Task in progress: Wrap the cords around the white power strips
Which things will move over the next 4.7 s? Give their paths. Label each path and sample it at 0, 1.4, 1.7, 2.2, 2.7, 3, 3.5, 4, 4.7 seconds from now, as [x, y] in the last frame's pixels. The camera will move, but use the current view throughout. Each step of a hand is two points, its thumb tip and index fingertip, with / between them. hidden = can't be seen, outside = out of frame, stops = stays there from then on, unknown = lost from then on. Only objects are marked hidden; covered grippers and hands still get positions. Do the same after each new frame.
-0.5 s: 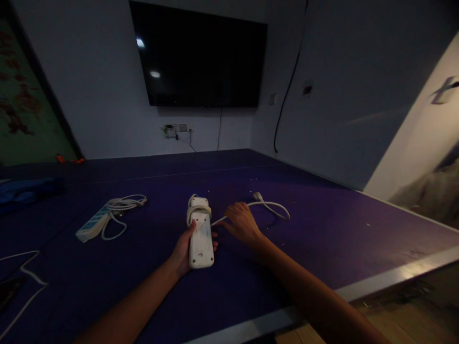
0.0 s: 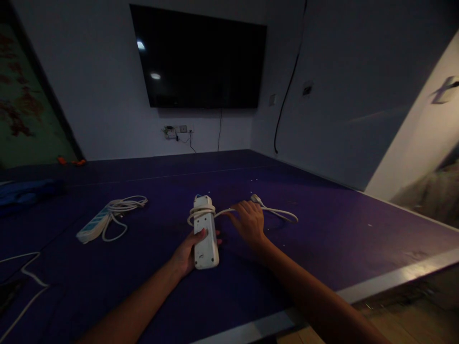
white power strip with cord: [205, 232] [196, 231] [199, 232] [203, 238] [210, 233] [210, 232] [205, 232] [202, 234] [210, 233]
left hand: [208, 229]/[211, 227] [193, 226]/[202, 229] [196, 228]/[209, 233] [199, 229]/[215, 234] [205, 230]/[218, 230] [211, 236]/[218, 230] [202, 229]/[210, 228] [197, 230]/[207, 228] [206, 227]/[201, 216]
right hand: [226, 212]/[231, 211] [229, 216]/[225, 220] [229, 219]/[217, 216] [220, 226]/[222, 228] [229, 220]/[232, 223] [228, 219]/[232, 221] [224, 216]/[230, 220] [226, 215]/[230, 218] [225, 212]/[229, 214]

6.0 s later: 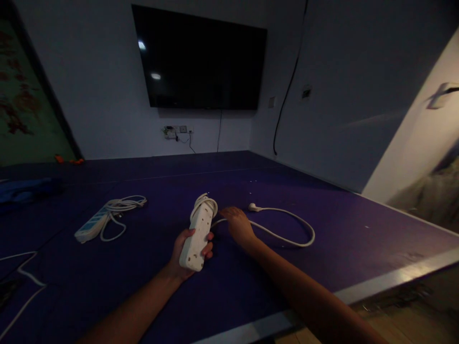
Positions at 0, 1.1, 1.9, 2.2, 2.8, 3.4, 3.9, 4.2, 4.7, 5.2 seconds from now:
white power strip with cord: [199, 234] [210, 226] [204, 234] [203, 238] [204, 239] [203, 238] [203, 239] [204, 239] [203, 239] [207, 246]
left hand: [197, 230]/[208, 225] [211, 236]/[211, 224] [206, 233]/[217, 238] [208, 235]/[217, 240] [208, 235]/[221, 241] [207, 234]/[215, 223] [207, 234]/[215, 224] [207, 234]/[216, 226] [208, 233]/[216, 228] [210, 242]/[223, 237]
right hand: [229, 221]/[219, 217] [222, 218]/[224, 219] [234, 208]/[236, 211] [242, 204]/[244, 208] [222, 219]/[215, 212] [233, 213]/[229, 201] [252, 205]/[247, 197] [256, 203]/[251, 198] [238, 208]/[241, 190] [238, 202]/[233, 194]

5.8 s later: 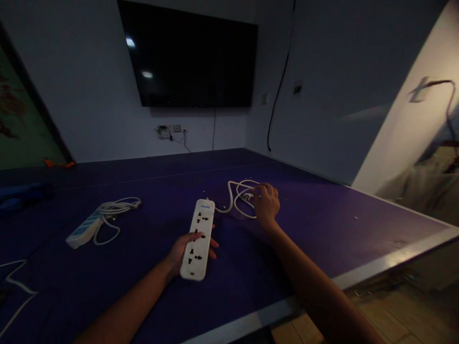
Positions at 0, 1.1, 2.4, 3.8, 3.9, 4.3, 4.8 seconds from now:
white power strip with cord: [199, 239] [184, 237] [196, 225] [199, 225] [199, 225] [196, 228] [195, 228]
right hand: [254, 190]/[254, 189] [271, 186]/[272, 189] [212, 174]/[205, 161] [247, 131]/[246, 146] [249, 131]/[246, 144] [203, 188]/[203, 188] [199, 177]/[204, 184]

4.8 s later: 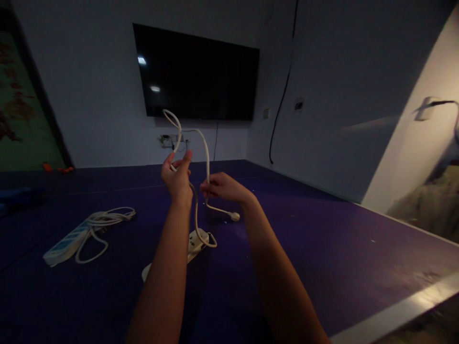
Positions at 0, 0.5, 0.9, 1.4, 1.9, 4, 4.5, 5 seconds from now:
white power strip with cord: [191, 247] [193, 247] [189, 249] [188, 249] [187, 248] [226, 247] [228, 247] [226, 242]
left hand: [190, 150]/[175, 151] [204, 149]/[201, 151] [210, 150]/[214, 152] [216, 164]/[204, 153] [176, 148]/[169, 148] unknown
right hand: [199, 188]/[204, 196] [196, 173]/[199, 183] [199, 168]/[201, 177] [194, 184]/[199, 191] [196, 223]/[194, 204] [278, 165]/[272, 176] [268, 177]/[264, 186] [252, 157]/[251, 175]

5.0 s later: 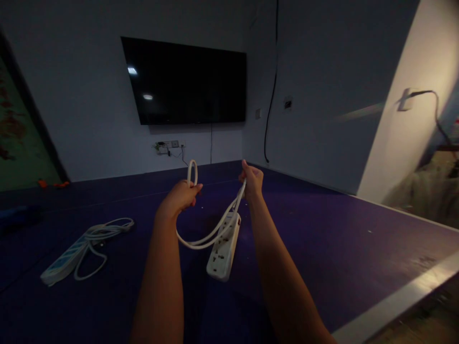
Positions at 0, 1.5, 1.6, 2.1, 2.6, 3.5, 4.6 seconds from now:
white power strip with cord: [224, 246] [217, 258] [216, 257] [211, 263] [214, 258] [208, 249] [203, 252]
left hand: [203, 187]/[200, 195] [226, 186]/[217, 204] [230, 192]/[217, 206] [239, 212]/[222, 213] [228, 194]/[221, 201] [226, 178]/[215, 188] unknown
right hand: [243, 160]/[244, 177] [218, 176]/[221, 181] [217, 178]/[220, 182] [219, 188]/[215, 188] [237, 158]/[228, 166] [214, 172]/[217, 167] [215, 170]/[216, 160]

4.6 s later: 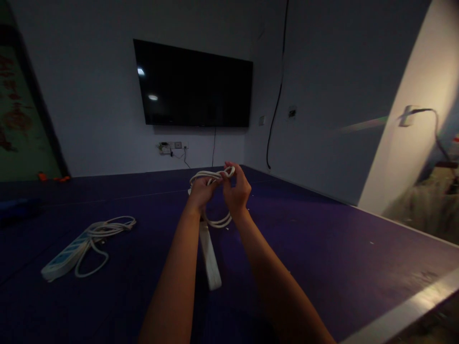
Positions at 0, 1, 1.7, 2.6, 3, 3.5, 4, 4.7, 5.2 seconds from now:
white power strip with cord: [209, 254] [209, 250] [202, 257] [216, 254] [216, 253] [213, 255] [221, 257] [220, 258] [218, 265]
right hand: [223, 173]/[225, 164] [209, 178]/[206, 174] [208, 184]/[204, 180] [207, 188]/[210, 186] [219, 189]/[216, 188] [226, 179]/[221, 177] [241, 170]/[230, 167] [232, 177]/[223, 175] [213, 246]/[202, 229]

